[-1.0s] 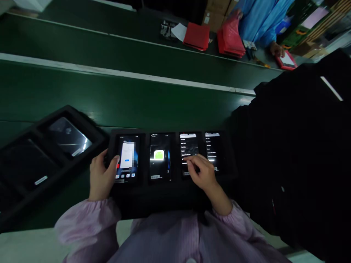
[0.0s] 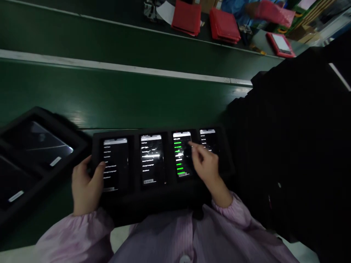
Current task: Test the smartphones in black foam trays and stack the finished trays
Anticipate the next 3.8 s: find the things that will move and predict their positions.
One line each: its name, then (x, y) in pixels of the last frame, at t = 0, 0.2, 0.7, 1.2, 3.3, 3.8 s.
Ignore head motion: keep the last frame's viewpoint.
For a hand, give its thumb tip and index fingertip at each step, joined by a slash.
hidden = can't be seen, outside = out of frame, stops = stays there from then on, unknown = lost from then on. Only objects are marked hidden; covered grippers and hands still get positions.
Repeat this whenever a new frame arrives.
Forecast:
left hand: (99, 161)/(92, 155) (98, 162)/(91, 155) (101, 149)/(91, 154) (97, 151)/(90, 155) (101, 158)/(93, 151) (98, 171)/(92, 155)
right hand: (196, 147)/(189, 144) (155, 156)/(152, 155) (178, 161)/(169, 158) (190, 158)/(183, 154) (215, 173)/(207, 170) (175, 181)/(169, 182)

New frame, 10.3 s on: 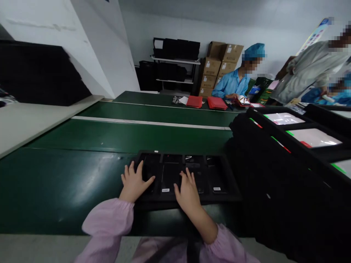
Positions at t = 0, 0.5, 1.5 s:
left hand: (153, 175)/(143, 162) (157, 162)/(142, 153) (156, 159)/(143, 155)
right hand: (176, 184)/(175, 174) (172, 179)/(171, 171) (221, 173)/(224, 170)

